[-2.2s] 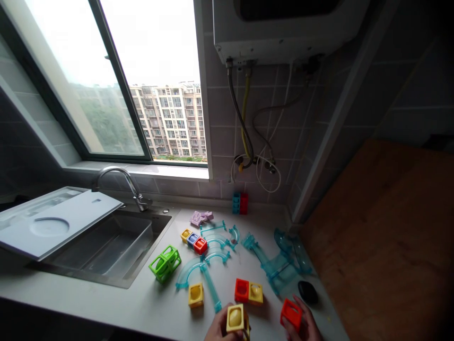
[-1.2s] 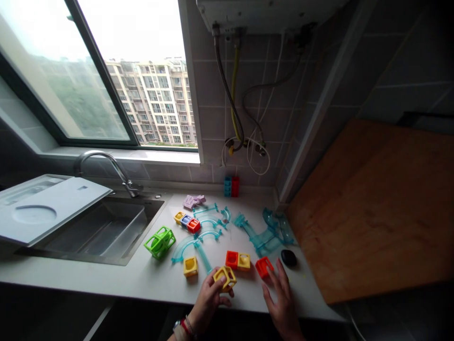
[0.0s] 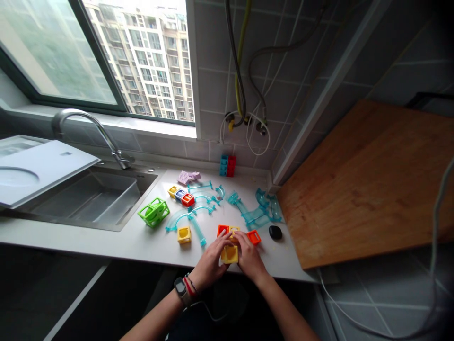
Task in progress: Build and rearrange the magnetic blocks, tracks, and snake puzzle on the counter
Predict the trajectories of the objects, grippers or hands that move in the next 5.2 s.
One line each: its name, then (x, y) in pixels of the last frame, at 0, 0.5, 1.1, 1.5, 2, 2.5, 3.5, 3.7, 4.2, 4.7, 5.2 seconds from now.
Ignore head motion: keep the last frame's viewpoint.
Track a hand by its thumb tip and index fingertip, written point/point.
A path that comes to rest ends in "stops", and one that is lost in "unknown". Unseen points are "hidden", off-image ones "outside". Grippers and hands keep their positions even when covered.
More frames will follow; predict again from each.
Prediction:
yellow magnetic cube: (230, 253) (233, 248) (237, 229) (236, 230) (236, 230) (239, 232) (237, 234) (237, 235) (237, 233) (234, 236) (234, 236)
red magnetic cube: (223, 231) (223, 231) (226, 232) (226, 231) (225, 230) (227, 233) (229, 234) (229, 236) (227, 252) stops
yellow magnetic cube: (235, 231) (235, 231) (235, 231) (235, 231) (235, 231) (237, 240) hidden hidden (234, 243) stops
yellow magnetic cube: (184, 236) (184, 236) (184, 236) (184, 236) (184, 236) (184, 236) (184, 236) (184, 236) (184, 236) (184, 235) (208, 230)
left hand: (223, 262)/(234, 247) (232, 256)/(233, 235) (227, 243)/(230, 222) (229, 237)/(233, 218) (232, 238)/(232, 219) (235, 242)/(236, 221) (231, 242)/(235, 225) (232, 243)/(236, 226) (212, 245)/(211, 229) (184, 241)/(180, 225) (209, 238)/(208, 224)
right hand: (237, 248)/(230, 235) (238, 260)/(236, 240) (237, 235)/(235, 229) (241, 236)/(239, 220) (238, 238)/(241, 219) (242, 241)/(244, 228) (239, 243)/(242, 231) (240, 244)/(242, 233) (237, 246)/(242, 230) (236, 249)/(240, 234) (235, 250)/(240, 235)

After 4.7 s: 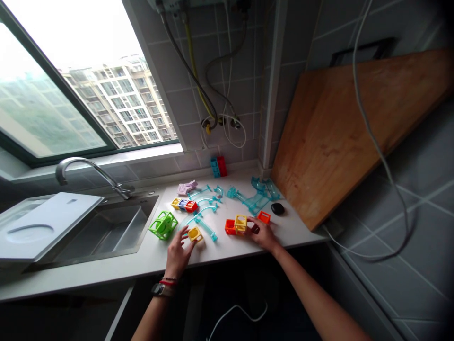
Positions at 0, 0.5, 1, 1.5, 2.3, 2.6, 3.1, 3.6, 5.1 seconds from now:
yellow magnetic cube: (240, 223) (240, 223) hidden hidden (243, 222) (244, 222) (245, 223) (247, 224) (250, 224)
yellow magnetic cube: (195, 235) (214, 221) (239, 216) (243, 218) (251, 215) (243, 218) (244, 219) (258, 220) (259, 221)
left hand: (197, 240)/(189, 227) (215, 225)/(212, 216) (239, 221)/(238, 209) (242, 225)/(241, 211) (242, 227)/(238, 212) (242, 228)/(240, 214) (241, 228)/(238, 216) (245, 232)/(239, 217) (245, 231)/(237, 215)
right hand: (244, 232)/(245, 220) (244, 233)/(246, 220) (247, 227)/(245, 217) (247, 231)/(249, 215) (250, 224)/(251, 217) (245, 227)/(245, 216) (247, 226)/(245, 217) (260, 227)/(264, 212) (258, 240)/(258, 227)

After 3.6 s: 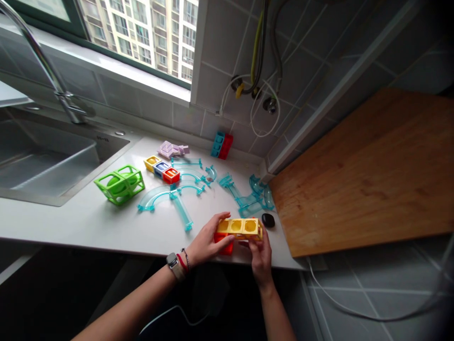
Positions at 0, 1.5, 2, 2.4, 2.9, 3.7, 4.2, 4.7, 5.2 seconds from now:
red magnetic cube: (224, 244) (224, 244) (233, 245) (232, 242) (227, 216) stops
yellow magnetic cube: (223, 227) (226, 228) (223, 226) (229, 222) (226, 212) (235, 223) (237, 239) (247, 219) (239, 216)
left hand: (233, 238)/(232, 216) (231, 235)/(229, 212) (230, 233)/(227, 215) (232, 227)/(233, 212) (234, 211)/(228, 199) (237, 222)/(242, 209) (228, 240)/(244, 228) (218, 248)/(225, 235) (218, 242)/(225, 231)
right hand: (252, 238)/(259, 221) (243, 252)/(248, 237) (226, 252)/(234, 230) (227, 251)/(236, 229) (221, 252)/(226, 233) (252, 250)/(246, 237) (238, 254)/(234, 250) (245, 230)/(243, 231) (244, 228)/(253, 216)

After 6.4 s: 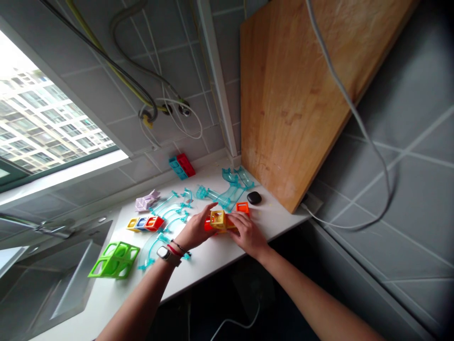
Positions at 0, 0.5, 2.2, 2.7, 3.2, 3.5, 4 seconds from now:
yellow magnetic cube: (133, 224) (133, 224) hidden hidden hidden (129, 210) (123, 209)
joined blue and red cubes: (149, 224) (149, 224) (149, 224) (150, 218) (151, 212) (152, 208) (147, 206)
left hand: (218, 228)/(219, 204) (219, 229)/(217, 201) (157, 222)/(160, 210) unknown

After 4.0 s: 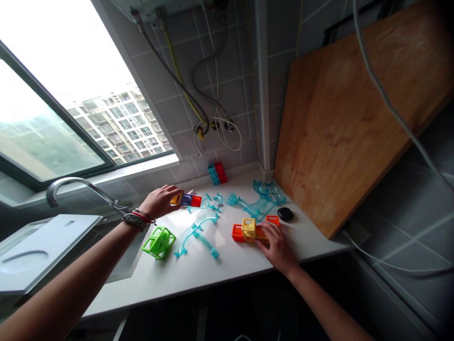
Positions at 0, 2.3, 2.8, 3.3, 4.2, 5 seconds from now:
yellow magnetic cube: (176, 199) hidden hidden (257, 320) (283, 238) (264, 231)
joined blue and red cubes: (192, 201) (244, 189) stops
right hand: (259, 239)/(257, 226) (242, 190)/(245, 190) (251, 199)/(259, 186) (290, 340)/(277, 295) (291, 233)/(285, 228) (275, 233)/(277, 219)

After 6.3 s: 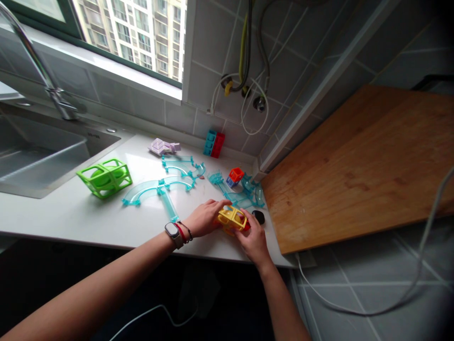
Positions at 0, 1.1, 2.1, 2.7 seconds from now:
left hand: (221, 223)/(231, 204) (227, 230)/(232, 204) (226, 228)/(234, 206) (229, 232)/(234, 203)

